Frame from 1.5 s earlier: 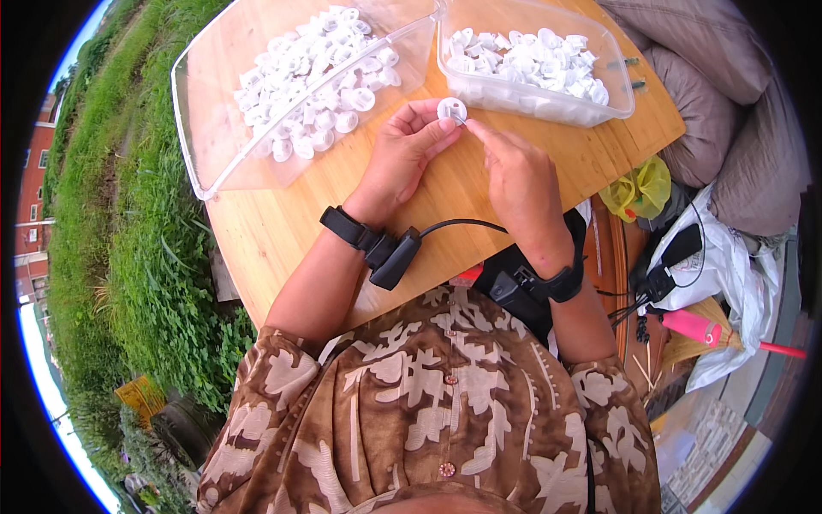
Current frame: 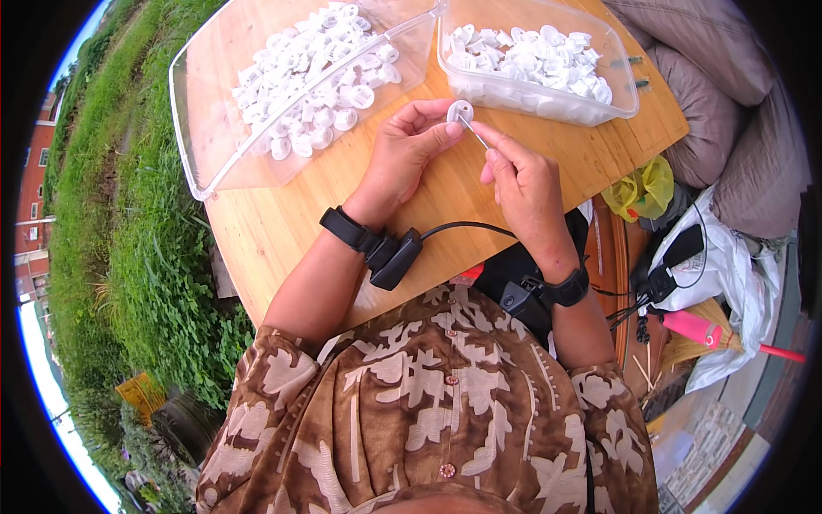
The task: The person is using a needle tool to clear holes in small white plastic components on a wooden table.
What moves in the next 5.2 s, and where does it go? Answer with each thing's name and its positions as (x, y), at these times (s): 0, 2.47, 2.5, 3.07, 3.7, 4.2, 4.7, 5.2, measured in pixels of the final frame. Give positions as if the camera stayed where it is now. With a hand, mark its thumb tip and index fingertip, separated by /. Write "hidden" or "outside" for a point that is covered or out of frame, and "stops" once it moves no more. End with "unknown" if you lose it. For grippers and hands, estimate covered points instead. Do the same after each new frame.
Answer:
small white plastic cap: (460, 113) (460, 118) (461, 118) (462, 121) (472, 132) stops
left hand: (455, 126)/(453, 106) (452, 122)/(456, 108) (452, 122)/(456, 108) (452, 125)/(459, 112) (461, 133)/(468, 120) stops
right hand: (497, 155)/(477, 128) (514, 156)/(489, 130) (513, 156)/(489, 130) (516, 159)/(493, 133) (531, 159)/(500, 135) (529, 162)/(493, 133) (523, 160)/(509, 142) (535, 164)/(506, 138)

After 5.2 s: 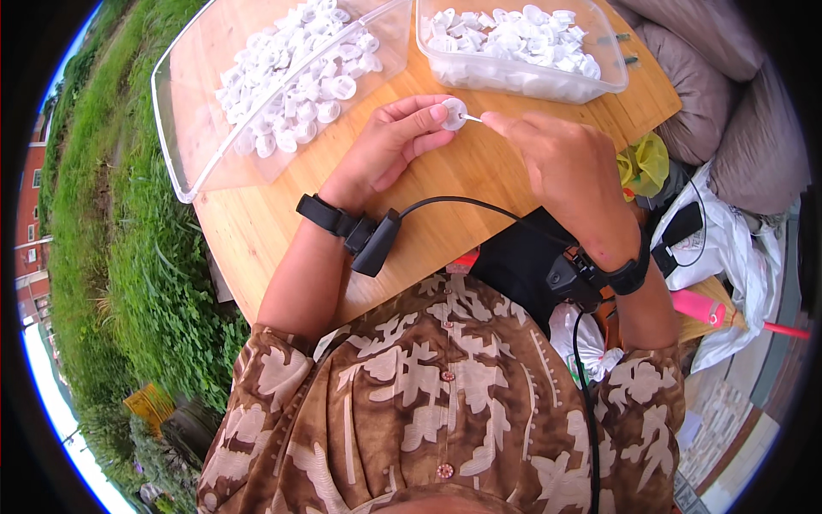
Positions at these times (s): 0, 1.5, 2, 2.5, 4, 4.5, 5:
left hand: (437, 110)/(451, 102) (454, 128)/(460, 108) (462, 138)/(465, 119) (460, 131)/(462, 113) stops
right hand: (524, 143)/(493, 118) (514, 150)/(491, 121) (510, 151)/(507, 141) (514, 146)/(497, 136) (513, 152)/(491, 123) unknown

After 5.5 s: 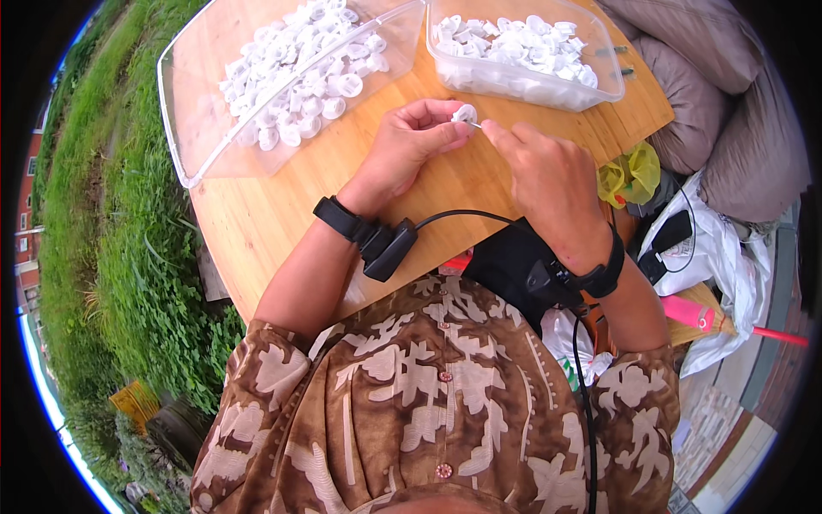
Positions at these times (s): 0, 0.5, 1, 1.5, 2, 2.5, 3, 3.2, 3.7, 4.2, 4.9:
needle tool with dark blue handle: (477, 126) (529, 124) (526, 106) outside (512, 48) (538, 17) (530, 48) (539, 41) (504, 44) (517, 40) (531, 25)
small white plastic cap: (465, 116) (483, 125) (497, 124) hidden hidden hidden hidden hidden hidden hidden hidden
left hand: (458, 126)/(462, 108) (469, 132)/(475, 103) (483, 136)/(486, 100) (477, 127)/(488, 107) (473, 128)/(481, 110) (464, 118)/(474, 100) stops
right hand: (516, 153)/(499, 127) (515, 140)/(512, 118) (512, 126)/(509, 114) outside (518, 68)/(510, 54) (522, 39)/(523, 29) (530, 53)/(532, 41) (530, 57)/(527, 48) (506, 62)/(503, 48) (518, 58)/(514, 50) (533, 47)/(528, 40)

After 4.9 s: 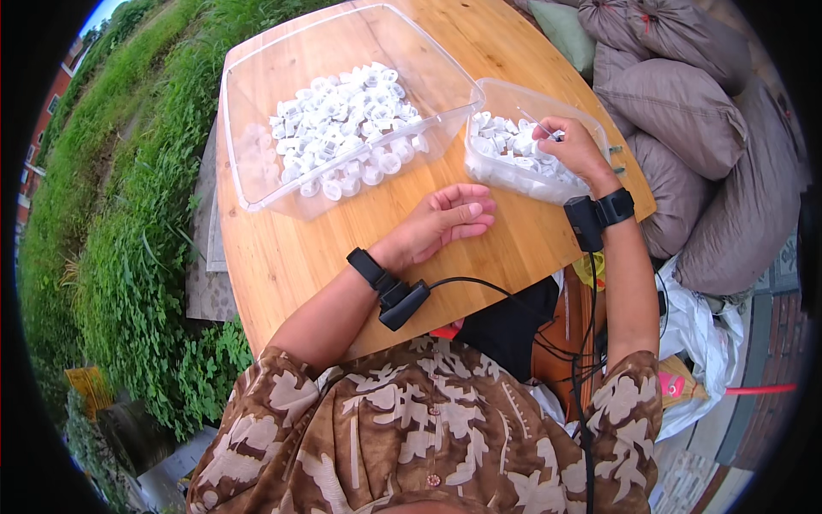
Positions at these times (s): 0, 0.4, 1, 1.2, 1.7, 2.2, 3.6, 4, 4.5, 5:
needle tool with dark blue handle: (543, 127) (550, 131) (556, 131) (520, 167) (510, 184) (519, 189) (514, 203) (511, 209) (512, 212) (511, 217)
small white plastic cap: hidden hidden hidden (511, 199) (494, 211) (497, 208) (484, 194) stops
right hand: (541, 147)/(538, 140) (547, 148)/(548, 141) (544, 154)/(542, 146) (518, 196)/(514, 189) (495, 204)/(492, 190) (503, 204)/(501, 199) (496, 206)/(497, 197) (494, 210)/(494, 199) (494, 213)/(494, 200) (494, 217)/(493, 205)

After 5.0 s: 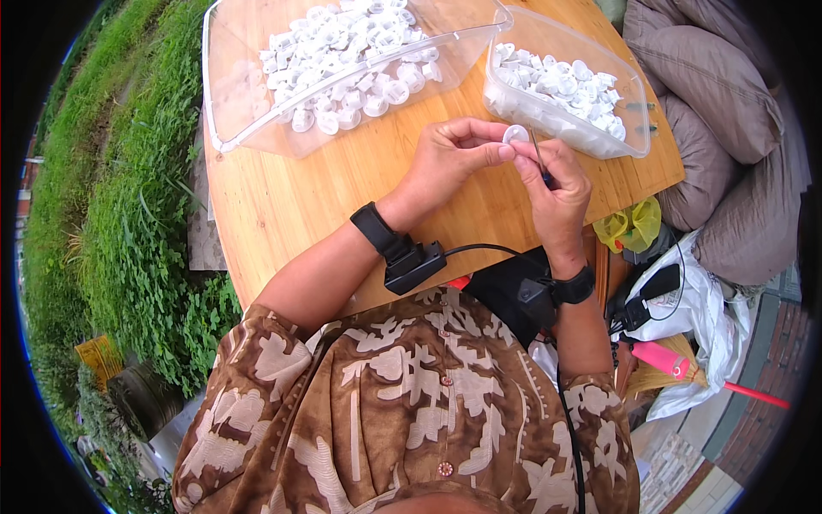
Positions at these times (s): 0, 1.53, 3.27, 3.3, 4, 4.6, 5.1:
needle tool with dark blue handle: (539, 161) (548, 163) (547, 146) (546, 146) (521, 152) (522, 159) (526, 166)
right hand: (519, 159)/(519, 145) (530, 163)/(530, 142) (531, 156)/(526, 151) (531, 156)/(525, 150) (546, 183)/(530, 151) stops

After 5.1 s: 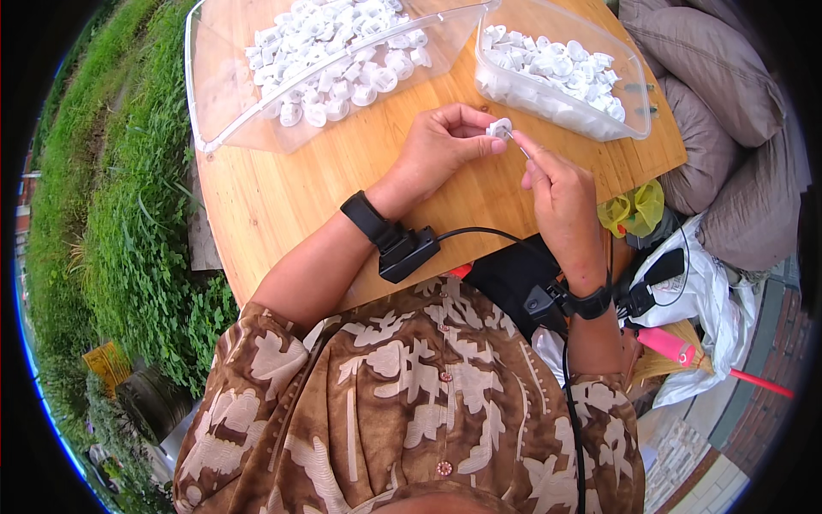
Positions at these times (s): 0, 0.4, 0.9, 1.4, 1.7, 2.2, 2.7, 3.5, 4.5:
needle tool with dark blue handle: (524, 150) (516, 135) (512, 136) (508, 143) (510, 140) (513, 135) (510, 133) (508, 132) (520, 135)
right hand: (542, 168)/(520, 135) (544, 172)/(526, 137) (536, 169)/(520, 136) (543, 176)/(524, 149) (540, 172)/(516, 144) (543, 173)/(525, 138) (538, 171)/(519, 136) (536, 167)/(516, 134) (561, 173)/(536, 139)

